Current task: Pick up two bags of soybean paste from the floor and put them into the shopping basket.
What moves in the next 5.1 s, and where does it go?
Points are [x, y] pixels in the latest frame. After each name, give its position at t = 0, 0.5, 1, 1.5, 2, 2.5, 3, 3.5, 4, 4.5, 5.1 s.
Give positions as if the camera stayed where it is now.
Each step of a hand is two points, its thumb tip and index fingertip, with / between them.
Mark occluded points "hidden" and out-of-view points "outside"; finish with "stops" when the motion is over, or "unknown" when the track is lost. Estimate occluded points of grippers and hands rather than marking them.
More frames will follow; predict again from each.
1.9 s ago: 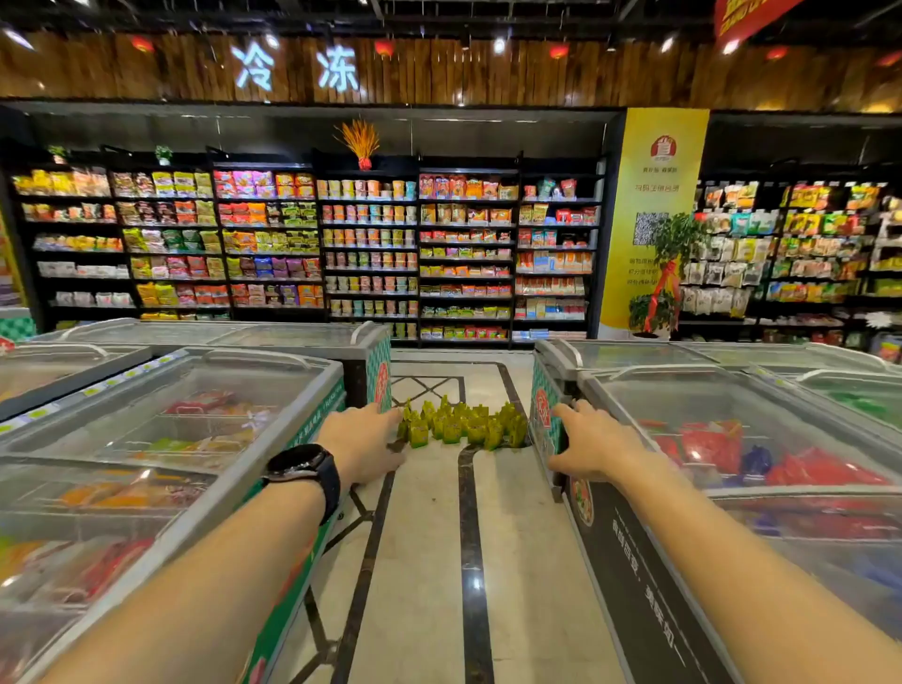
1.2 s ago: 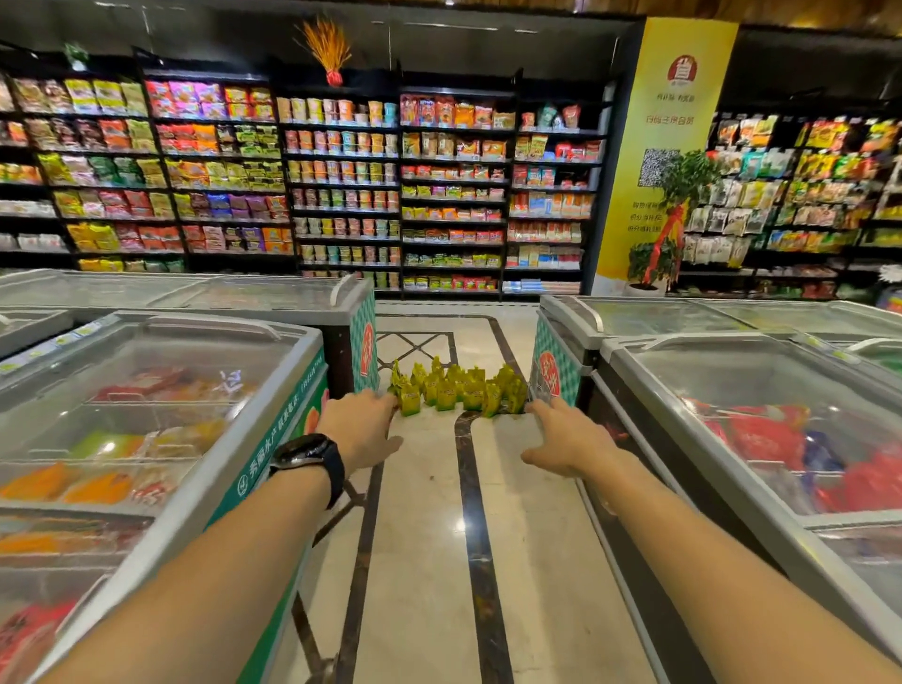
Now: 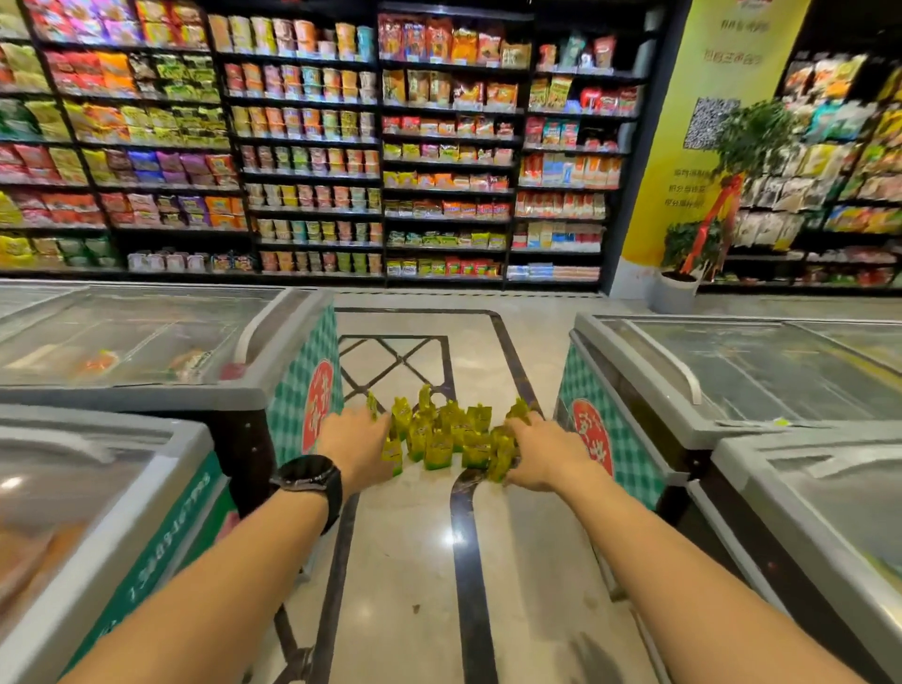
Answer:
yellow soybean paste pouch: [393, 457] [393, 457] [393, 457] [393, 457] [393, 457] [393, 456] [394, 457] [401, 452] [399, 460] [399, 461] [400, 479]
left hand: [397, 457]/[384, 420] [408, 356]/[397, 336] [398, 334]/[387, 321] [398, 398]/[392, 394] [391, 443]/[395, 437] [393, 438]/[398, 427] [392, 449]/[395, 443] [405, 444]/[402, 442] [398, 457]/[398, 450] [400, 460]/[395, 453] [403, 474]/[394, 472]
right hand: [500, 478]/[507, 427] [482, 370]/[484, 345] [449, 338]/[449, 324] [432, 395]/[433, 386] [440, 440]/[435, 434] [437, 437]/[432, 439] [429, 434]/[438, 430] [440, 439]/[434, 423] [433, 445]/[432, 441] stops

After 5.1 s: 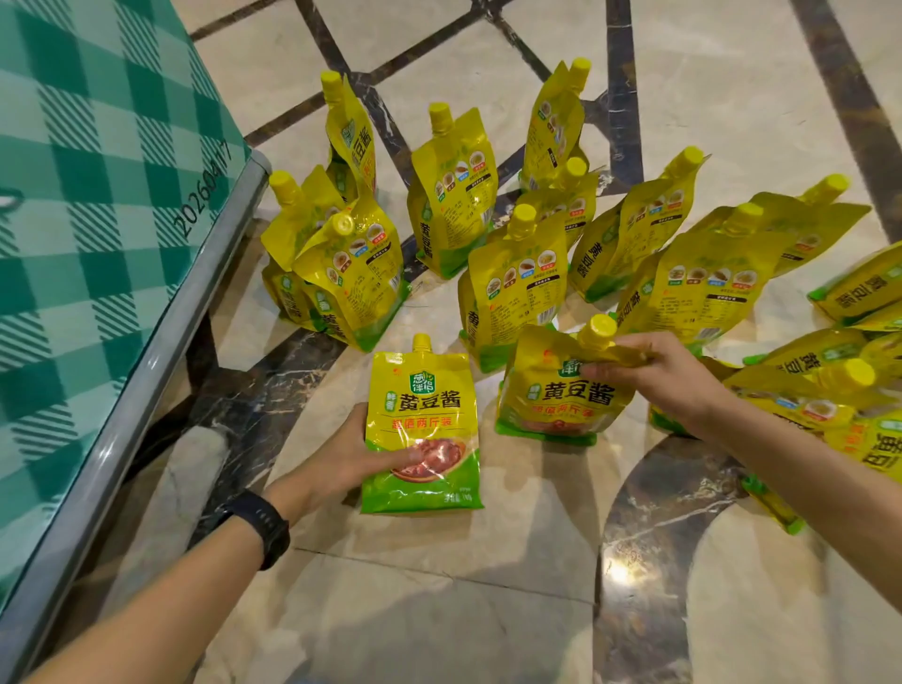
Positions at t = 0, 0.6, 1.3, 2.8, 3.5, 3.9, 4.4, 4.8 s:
yellow soybean paste pouch: [564, 385] [553, 431] [542, 435] hidden hidden hidden hidden hidden
right hand: [585, 371]/[576, 364] [565, 437]/[570, 393] [535, 444]/[539, 416] unknown

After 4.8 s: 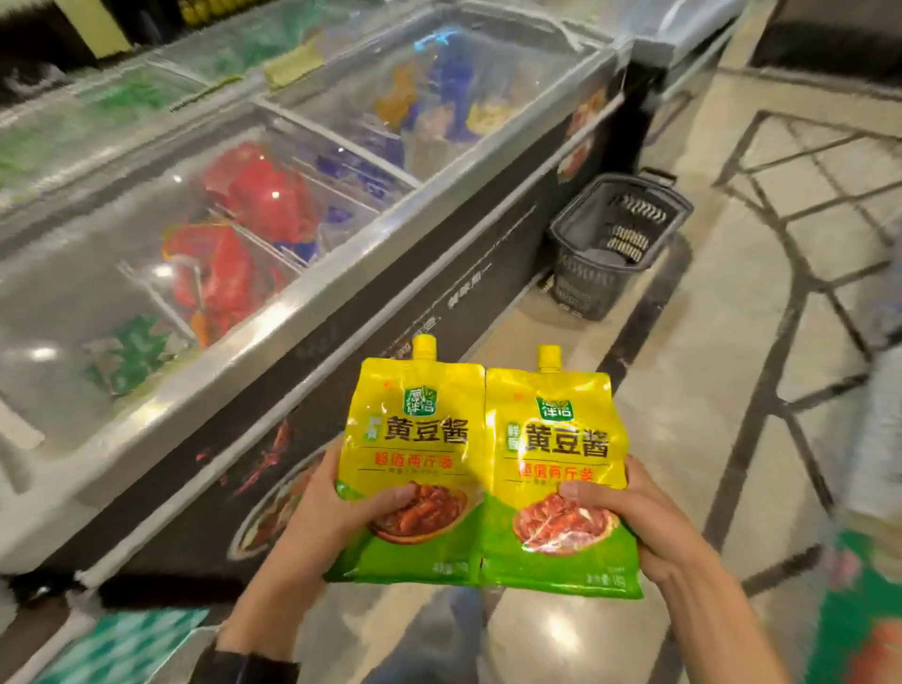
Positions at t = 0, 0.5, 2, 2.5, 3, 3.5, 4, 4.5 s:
yellow soybean paste pouch: [411, 470] [563, 269] [615, 158] [588, 245] [576, 274] stops
yellow soybean paste pouch: [558, 479] [666, 295] [669, 168] [623, 231] [605, 266] [609, 280] stops
left hand: [418, 510]/[393, 443] [565, 274]/[549, 259] [620, 155]/[604, 161] [587, 250]/[587, 239] [573, 277]/[570, 267] [584, 282]/[587, 278] stops
right hand: [565, 515]/[544, 463] [665, 295]/[659, 300] [671, 151]/[668, 183] [621, 229]/[628, 231] [602, 264]/[608, 266] [596, 280]/[608, 267] [594, 275]/[599, 272] [598, 277]/[602, 274]

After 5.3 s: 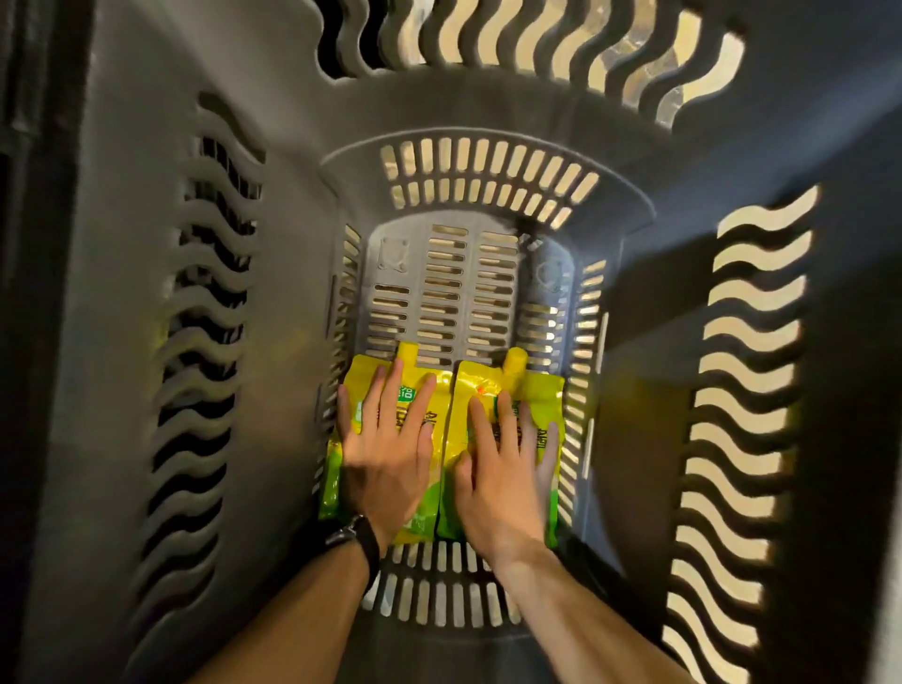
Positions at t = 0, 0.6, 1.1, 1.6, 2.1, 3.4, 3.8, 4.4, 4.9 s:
yellow soybean paste pouch: [390, 446] [394, 442] [397, 443] [401, 432] stops
left hand: [422, 420]/[423, 378] [429, 388]/[420, 360] [404, 371]/[425, 349] [410, 350]/[416, 337] [431, 420]/[435, 365] [432, 434]/[433, 377] [459, 449]/[444, 336] unknown
right hand: [467, 450]/[476, 399] [464, 434]/[474, 381] [466, 427]/[475, 375] [467, 427]/[477, 373] [470, 428]/[478, 376] [470, 431]/[477, 380] [464, 452]/[505, 340] unknown

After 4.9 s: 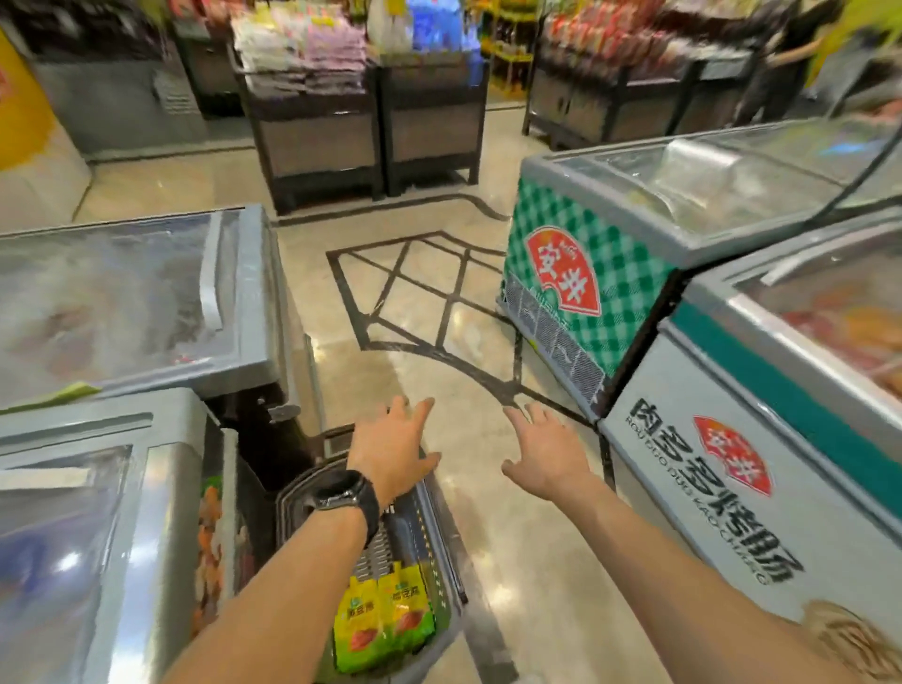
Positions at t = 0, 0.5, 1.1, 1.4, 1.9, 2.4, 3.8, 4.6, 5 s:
left hand: [441, 449]/[431, 393] [763, 518]/[756, 453] outside unknown
right hand: [501, 460]/[506, 407] outside unknown

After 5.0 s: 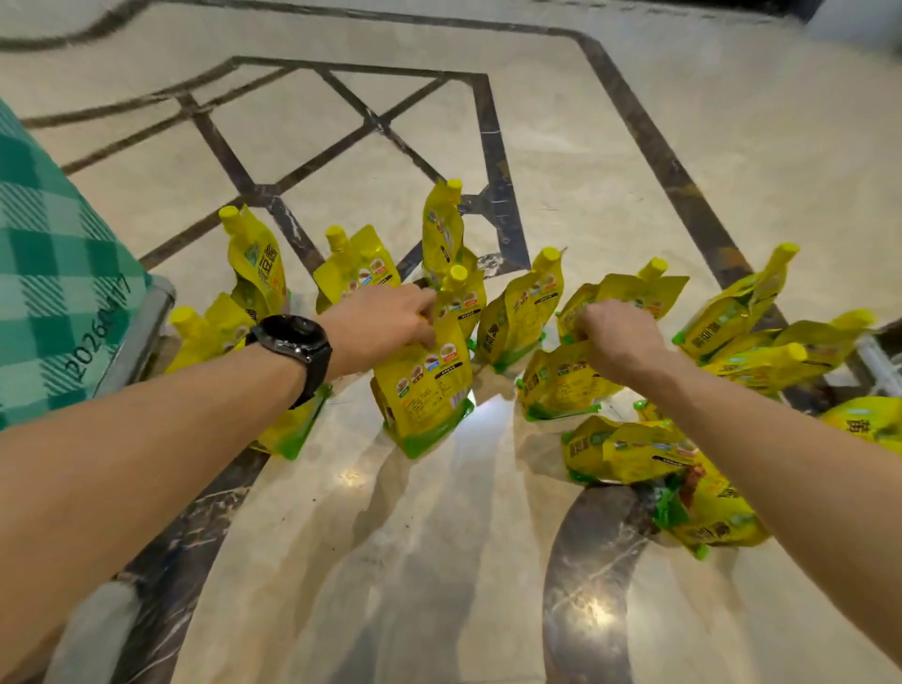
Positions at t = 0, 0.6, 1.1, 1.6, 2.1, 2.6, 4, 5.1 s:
yellow soybean paste pouch: [424, 381] [419, 410] [421, 416] [375, 421] [379, 439] [384, 462] [378, 464] [381, 501]
yellow soybean paste pouch: [568, 375] [547, 392] [500, 409] [505, 412] [506, 431] [496, 443] [489, 454] [490, 497]
left hand: [413, 343]/[435, 339] [410, 370]/[403, 349] [415, 402]/[412, 377] [385, 393]/[349, 378] [387, 425]/[373, 404] [375, 507]/[371, 442] [381, 476]/[365, 442] [379, 495]/[369, 476]
right hand: [595, 346]/[588, 344] [585, 355]/[564, 362] [487, 359]/[500, 327] [527, 397]/[527, 392] [511, 421]/[507, 414] [505, 425]/[506, 434] [492, 467]/[481, 430] [497, 490]/[494, 471]

